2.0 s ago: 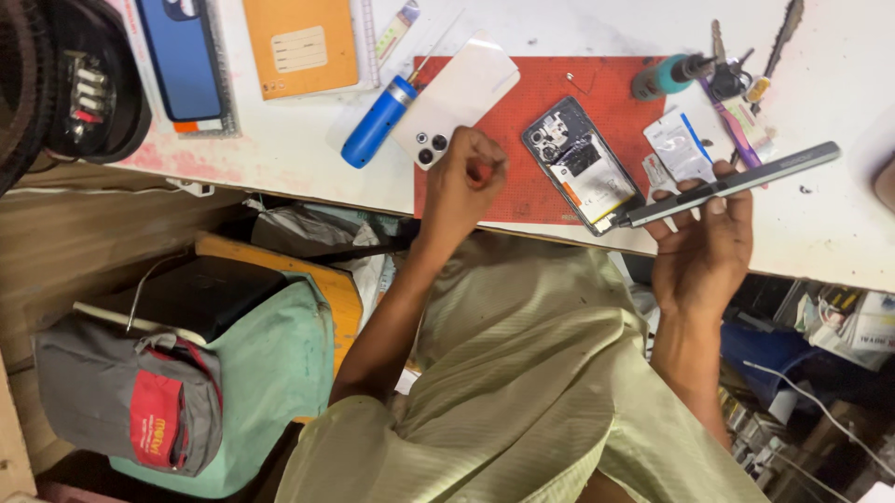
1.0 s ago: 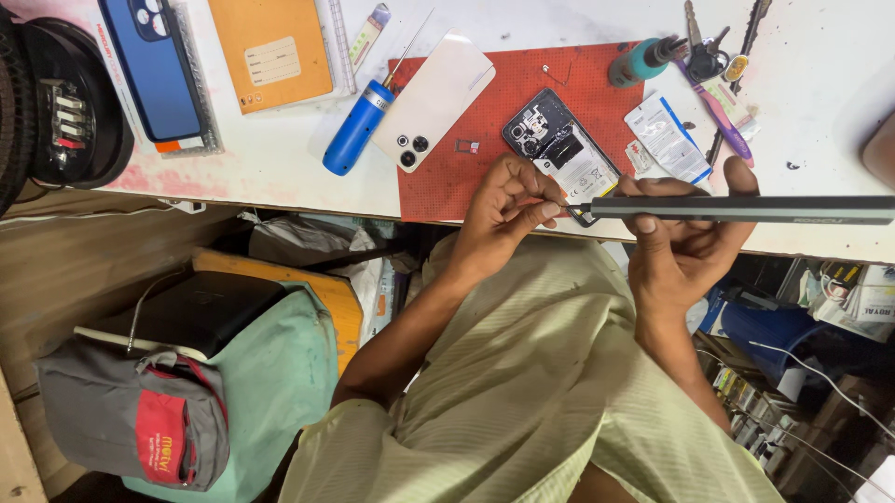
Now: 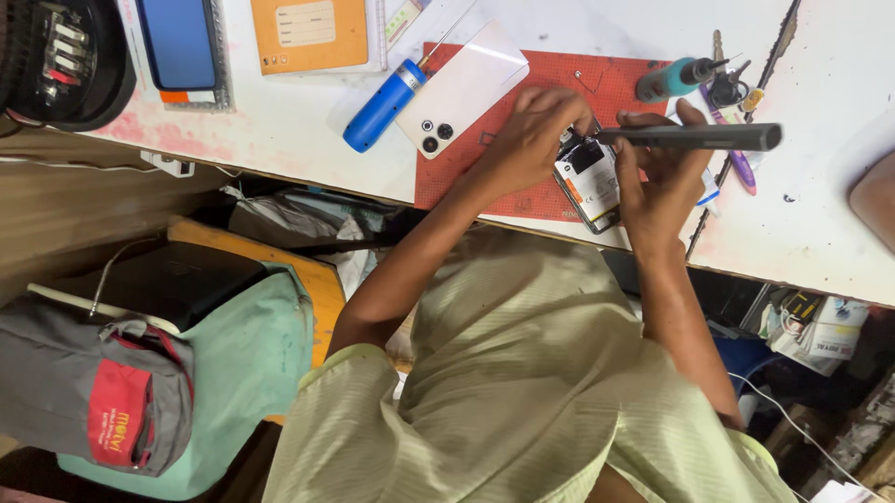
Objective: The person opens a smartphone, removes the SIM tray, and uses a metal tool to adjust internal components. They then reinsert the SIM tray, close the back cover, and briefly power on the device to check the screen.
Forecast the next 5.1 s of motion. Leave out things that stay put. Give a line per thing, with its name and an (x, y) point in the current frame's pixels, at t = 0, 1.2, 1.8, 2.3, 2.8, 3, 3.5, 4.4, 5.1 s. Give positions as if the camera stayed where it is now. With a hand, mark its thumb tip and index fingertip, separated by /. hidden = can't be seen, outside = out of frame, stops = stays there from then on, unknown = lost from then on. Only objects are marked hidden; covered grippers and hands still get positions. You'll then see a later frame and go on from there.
dark grey pen-style electric screwdriver: (688, 137) (677, 139) (672, 133) (672, 133) (669, 129) (665, 132) (730, 157) (707, 172) (700, 171)
left hand: (567, 137)/(581, 125) (503, 119)/(531, 95) (428, 129)/(427, 117) (521, 122)/(518, 120) (525, 113)/(526, 99) (534, 120)/(523, 106) (542, 165)/(532, 146) stops
right hand: (622, 142)/(681, 108) (616, 143)/(664, 112) (614, 139)/(652, 113) (614, 140)/(653, 113) (610, 139)/(650, 109) (608, 140)/(646, 107) (636, 162)/(703, 131) (618, 173)/(685, 149) (612, 169)/(677, 146)

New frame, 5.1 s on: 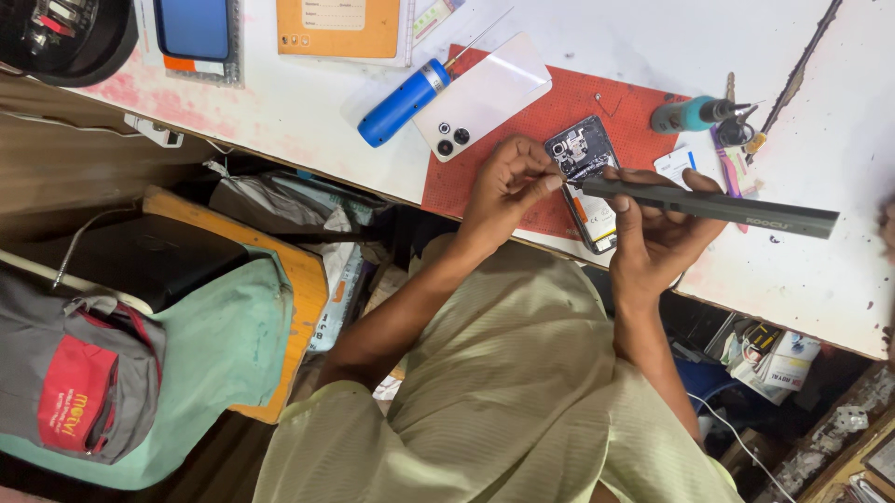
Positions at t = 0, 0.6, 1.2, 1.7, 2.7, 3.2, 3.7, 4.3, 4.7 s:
dark grey pen-style electric screwdriver: (706, 205) (678, 137) (642, 143) (641, 145) (634, 139) (633, 140) (676, 115) stops
left hand: (557, 180)/(545, 161) (542, 139)/(566, 117) (531, 146)/(557, 117) (522, 146)/(546, 115) (468, 147)/(468, 135) (481, 166)/(480, 150) stops
right hand: (621, 193)/(686, 179) (606, 143)/(654, 116) (584, 149)/(621, 118) (581, 151)/(618, 122) (579, 147)/(604, 126) (578, 147)/(603, 125) (610, 134)/(633, 108) (624, 131)/(652, 105) (618, 133)/(646, 108)

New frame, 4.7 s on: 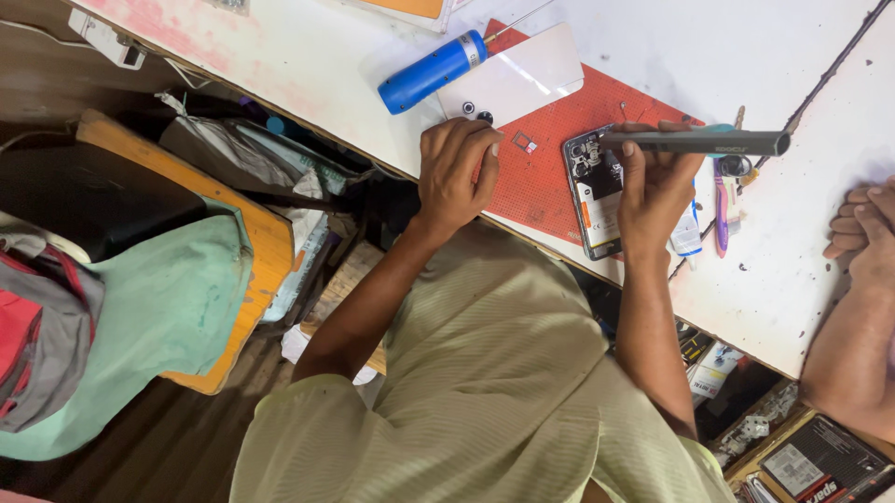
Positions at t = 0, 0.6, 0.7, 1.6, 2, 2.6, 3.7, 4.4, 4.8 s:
dark grey pen-style electric screwdriver: (694, 141) (677, 148) (675, 148) (721, 147) (753, 213) (742, 220) (707, 145) (697, 153) (687, 149)
left hand: (494, 148)/(497, 133) (518, 146)/(517, 138) (537, 144)/(532, 139) (563, 156)/(558, 145) (574, 181)/(570, 168) (575, 183)/(572, 170) (581, 127)/(616, 119) (575, 133)/(608, 120) (570, 112)/(591, 93)
right hand: (631, 145)/(663, 126) (618, 148)/(648, 130) (617, 149)/(646, 131) (652, 144)/(685, 127) (667, 199)/(705, 190) (651, 201)/(691, 196) (644, 141)/(683, 125) (636, 145)/(673, 128) (631, 144)/(667, 125)

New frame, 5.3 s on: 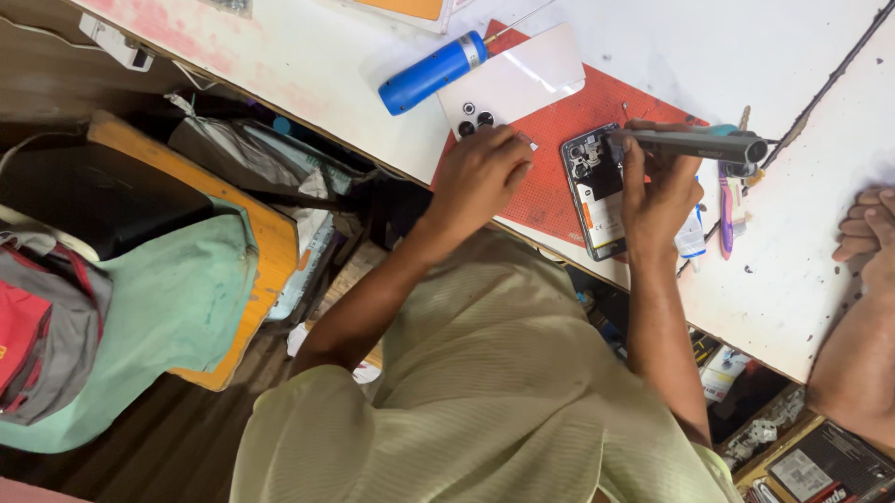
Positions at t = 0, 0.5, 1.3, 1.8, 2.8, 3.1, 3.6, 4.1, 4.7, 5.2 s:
dark grey pen-style electric screwdriver: (691, 144) (690, 135) (683, 133) (744, 160) (711, 232) (727, 213) (660, 206) (653, 208) (650, 201) (656, 198)
left hand: (527, 160)/(524, 155) (536, 151)/(539, 150) (575, 213)/(572, 202) (555, 192)/(556, 182) (566, 189)/(569, 180) (581, 182)/(588, 172) (546, 179)/(592, 152) (550, 180)/(589, 154) (516, 135)/(520, 121) (525, 173)/(522, 169)
right hand: (633, 142)/(661, 126) (630, 138)/(659, 122) (626, 135)/(655, 120) (660, 154)/(701, 137) (629, 207)/(668, 201) (648, 193)/(684, 189) (604, 192)/(634, 178) (601, 193)/(628, 180) (599, 191)/(619, 177) (601, 189)/(619, 176)

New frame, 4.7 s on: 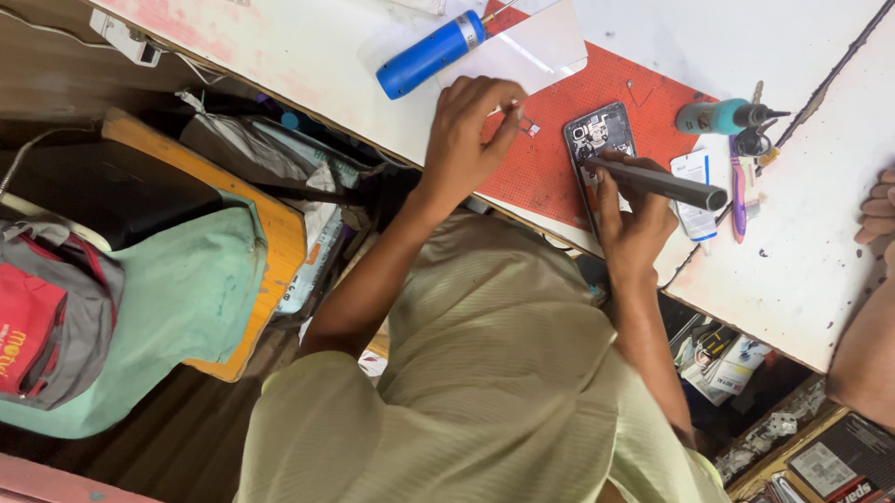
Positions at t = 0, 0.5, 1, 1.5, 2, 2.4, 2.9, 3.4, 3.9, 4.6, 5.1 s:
dark grey pen-style electric screwdriver: (657, 183) (663, 180) (655, 178) (747, 193) (732, 283) (719, 275) (725, 263) (757, 302) (694, 292) (688, 288) (690, 282)
left hand: (518, 118)/(521, 102) (529, 158)/(526, 153) (529, 161)/(522, 153) (546, 178)/(555, 171) (568, 186)/(579, 195) (571, 192)/(584, 196) (580, 200)/(584, 198) (629, 233)/(637, 230) (593, 221)/(616, 232) (599, 179)/(634, 176) (515, 144)/(516, 137)
right hand: (605, 174)/(625, 159) (606, 172)/(625, 158) (603, 173)/(623, 157) (659, 184)/(690, 174) (646, 235)/(693, 240) (632, 231)/(678, 233) (637, 223)/(686, 227) (691, 264)/(717, 265) (649, 257)/(675, 255) (644, 256)/(667, 251) (643, 253)/(668, 248)

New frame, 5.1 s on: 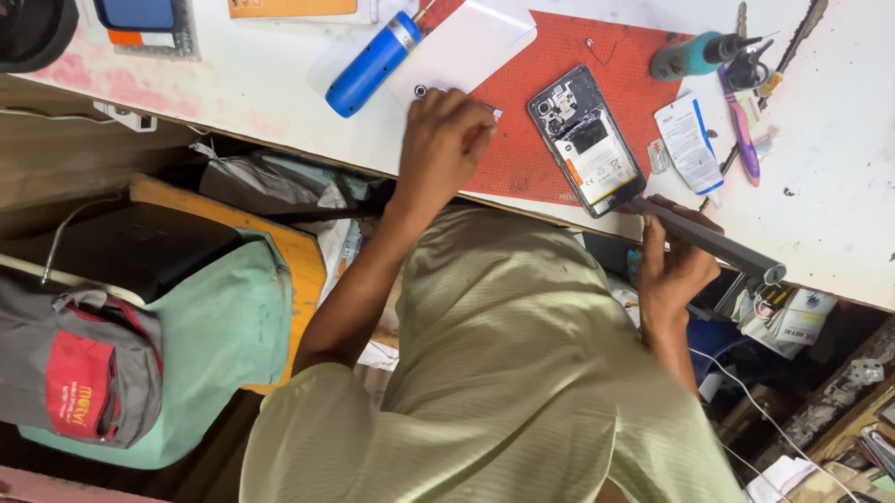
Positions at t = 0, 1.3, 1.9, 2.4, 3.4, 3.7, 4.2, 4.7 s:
dark grey pen-style electric screwdriver: (706, 239) (759, 259) (730, 268) (732, 269) (724, 250) (704, 260) (689, 264) (675, 274)
left hand: (488, 132)/(486, 126) (530, 158)/(520, 152) (558, 192)/(552, 195) (566, 194)/(555, 196) (604, 200)/(598, 197) (595, 199)/(609, 200) (588, 201)/(606, 205) (585, 206)/(602, 208)
right hand: (651, 217)/(676, 207) (689, 229)/(714, 225) (654, 235)/(684, 233) (656, 235)/(686, 234) (657, 224)/(687, 219) (646, 230)/(676, 223) (638, 234)/(666, 225) (629, 237)/(659, 236)

